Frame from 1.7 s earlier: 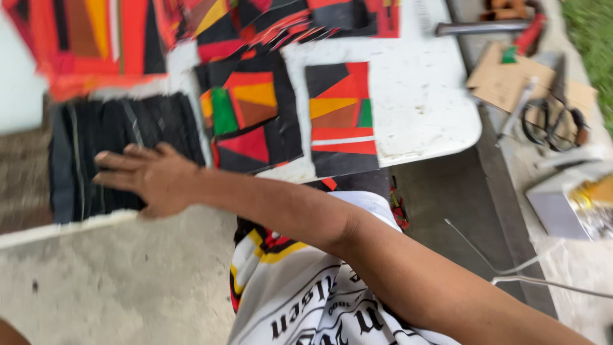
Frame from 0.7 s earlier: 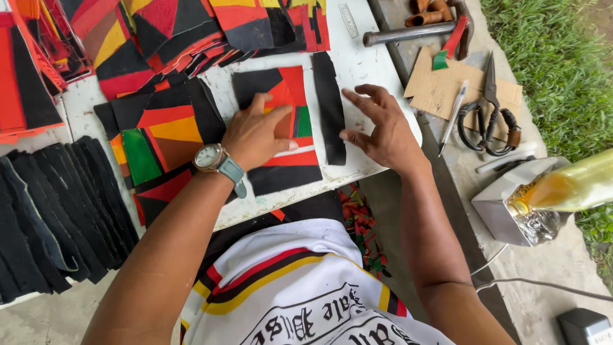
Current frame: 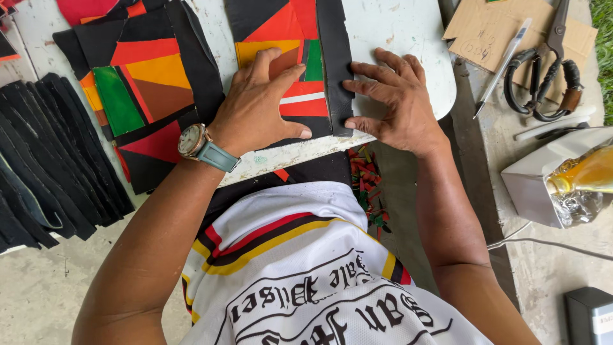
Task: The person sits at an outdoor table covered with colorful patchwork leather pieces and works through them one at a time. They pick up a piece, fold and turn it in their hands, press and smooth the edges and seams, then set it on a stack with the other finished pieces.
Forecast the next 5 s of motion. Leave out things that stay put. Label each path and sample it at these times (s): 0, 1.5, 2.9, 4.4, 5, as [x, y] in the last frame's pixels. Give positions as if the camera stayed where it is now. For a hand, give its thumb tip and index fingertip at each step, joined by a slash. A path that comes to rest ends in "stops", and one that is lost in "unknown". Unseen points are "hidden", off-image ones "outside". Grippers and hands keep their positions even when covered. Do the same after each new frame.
black leather strip: [335, 59] [331, 62] [327, 37] [336, 57] [332, 66]
colorful patchwork leather panel with white stripe: [280, 65] [280, 65] [280, 65] [279, 71] [271, 86]
left hand: [306, 140]/[302, 67] [307, 130]/[306, 77] [293, 35]/outside outside [303, 56]/outside
right hand: [343, 127]/[348, 83] [334, 131]/[339, 84] [313, 21]/outside outside [324, 36]/outside

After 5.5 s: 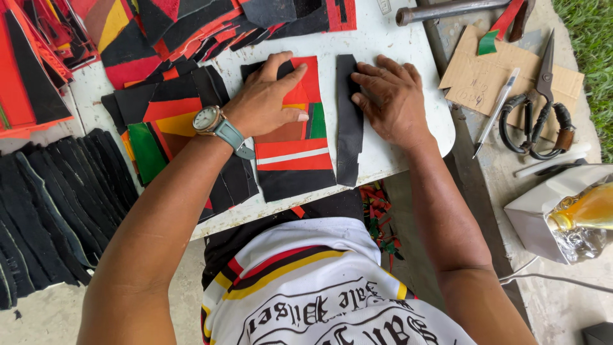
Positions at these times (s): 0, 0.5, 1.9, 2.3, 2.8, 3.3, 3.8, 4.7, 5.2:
black leather strip: [349, 120] [342, 119] [341, 132] [340, 143] [339, 140] [339, 140] [339, 141] [338, 150] [360, 160]
colorful patchwork leather panel with white stripe: [288, 127] [288, 127] [288, 127] [288, 127] [288, 127] [288, 127] [288, 127] [288, 127] [303, 144]
left hand: [307, 121]/[303, 65] [316, 131]/[319, 71] [311, 146]/[308, 81] [314, 202]/[316, 136] [320, 196]/[326, 168] [320, 197]/[326, 166] [320, 196]/[319, 159] [296, 149]/[288, 119] [282, 151]/[273, 89]
right hand: [350, 98]/[353, 74] [343, 100]/[345, 74] [358, 109]/[354, 76] [341, 163]/[341, 132] [341, 151]/[336, 118] [339, 147]/[332, 119] [337, 145]/[334, 130] [347, 143]/[354, 121] [357, 135]/[379, 125]

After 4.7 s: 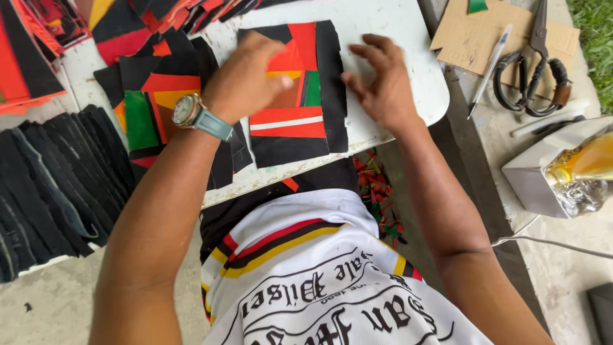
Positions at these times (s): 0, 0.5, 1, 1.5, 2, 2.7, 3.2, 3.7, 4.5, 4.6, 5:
black leather strip: [332, 86] [354, 90] [362, 106] [378, 129] [382, 136] [362, 135] [354, 128] [354, 126] [369, 85] [374, 89] [380, 89]
colorful patchwork leather panel with white stripe: [284, 94] [301, 98] [305, 120] [314, 122] [323, 134] [309, 132] [312, 125] [313, 126] [292, 86] [305, 80] [321, 70]
left hand: [290, 85]/[281, 54] [273, 67]/[263, 12] [291, 133]/[325, 84] [330, 124]/[338, 75] [342, 122]/[345, 85] [328, 127]/[325, 99] [333, 115]/[321, 86] [327, 117]/[314, 84] [295, 147]/[311, 111] [316, 141]/[320, 113] [342, 131]/[325, 92]
right hand: [341, 78]/[346, 53] [350, 63]/[371, 49] [357, 76]/[383, 57] [367, 111]/[370, 80] [376, 115]/[362, 98] [360, 109]/[350, 99] [344, 98]/[340, 95] [341, 121]/[336, 105] [350, 108]/[355, 87] [363, 112]/[362, 90] [366, 134]/[361, 103]

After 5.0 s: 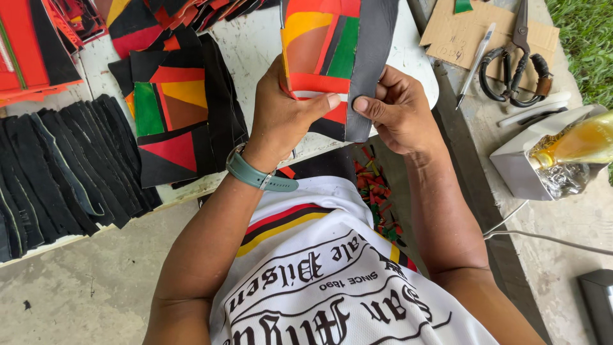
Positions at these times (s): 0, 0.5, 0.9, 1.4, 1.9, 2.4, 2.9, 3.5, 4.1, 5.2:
black leather strip: [371, 59] [367, 59] [367, 62] [364, 66] [350, 40] [365, 29] [360, 26] [357, 33] [360, 36] [379, 57]
colorful patchwork leather panel with white stripe: [318, 50] [316, 49] [309, 53] [314, 54] [302, 37] [308, 20] [303, 19] [303, 24] [304, 21] [313, 34]
left hand: [336, 98]/[320, 62] [326, 96]/[312, 60] [333, 111]/[324, 69] [326, 105]/[313, 67] [317, 104]/[299, 57] [329, 109]/[318, 69] [323, 101]/[310, 57] [328, 102]/[314, 65] [326, 103]/[314, 69] [332, 99]/[327, 74]
right hand: [359, 103]/[354, 75] [352, 107]/[346, 84] [360, 95]/[352, 78] [358, 92]/[343, 84] [336, 117]/[334, 79] [354, 107]/[348, 78] [346, 105]/[353, 82] [340, 108]/[347, 87] [342, 109]/[342, 94] [363, 94]/[351, 83]

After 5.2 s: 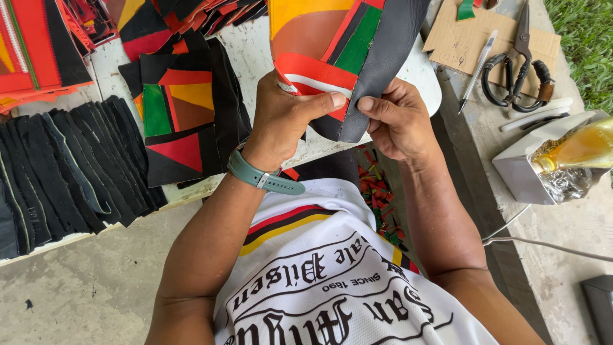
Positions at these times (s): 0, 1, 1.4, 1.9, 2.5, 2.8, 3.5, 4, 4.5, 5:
black leather strip: [385, 59] [380, 63] [363, 50] [355, 44] [370, 58] [356, 80] [348, 82] [365, 101] [358, 119] [357, 148]
colorful patchwork leather panel with white stripe: [321, 36] [324, 44] [304, 41] [309, 39] [304, 50] [293, 87] [306, 94] [310, 106] [312, 116] [302, 143]
left hand: [339, 100]/[334, 75] [332, 98]/[319, 75] [325, 96]/[313, 79] [334, 110]/[312, 77] [333, 103]/[323, 84] [310, 147]/[318, 85] [307, 131]/[310, 93] [328, 101]/[322, 82] [332, 131]/[313, 51] [338, 85]/[336, 75]
right hand: [368, 96]/[357, 85] [355, 98]/[343, 90] [346, 97]/[342, 86] [346, 102]/[342, 94] [348, 100]/[347, 89] [347, 114]/[340, 100] [332, 113]/[329, 102] [356, 96]/[350, 90] [350, 103]/[343, 99] [364, 93]/[363, 85]

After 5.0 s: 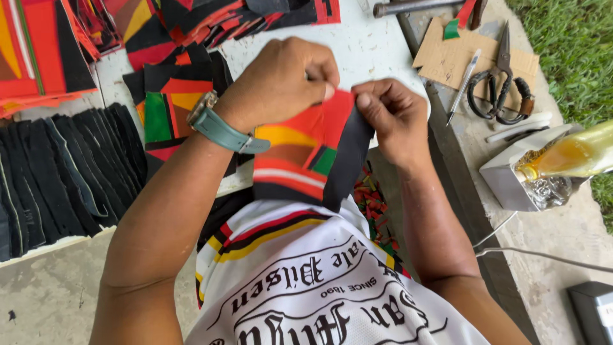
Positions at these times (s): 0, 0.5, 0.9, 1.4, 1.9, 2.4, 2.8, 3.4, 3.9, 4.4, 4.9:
black leather strip: [351, 151] [367, 133] [364, 140] [350, 95] [351, 79] stops
colorful patchwork leather panel with white stripe: [299, 146] [323, 132] [330, 141] [308, 96] [306, 84] stops
small yellowish rubber eraser: hidden hidden hidden hidden hidden [351, 101] [347, 115] [345, 117] [347, 122] [349, 124] [358, 143]
left hand: [333, 91]/[331, 82] [353, 85]/[350, 88] [346, 96]/[346, 100] [341, 32]/[338, 31] [323, 104]/[323, 66] [332, 123]/[342, 94] [331, 127]/[341, 95] [334, 132]/[342, 93] [334, 130]/[341, 99] [333, 131]/[341, 94] [334, 130]/[343, 92]
right hand: [357, 99]/[357, 92] [366, 91]/[365, 91] [352, 108]/[356, 105] [449, 27]/[449, 7] [419, 39]/[423, 40] [354, 107]/[352, 100] [350, 115]/[349, 110] [353, 125]/[348, 117] [351, 124]/[350, 118] [352, 126]/[351, 120] [363, 134]/[359, 128]

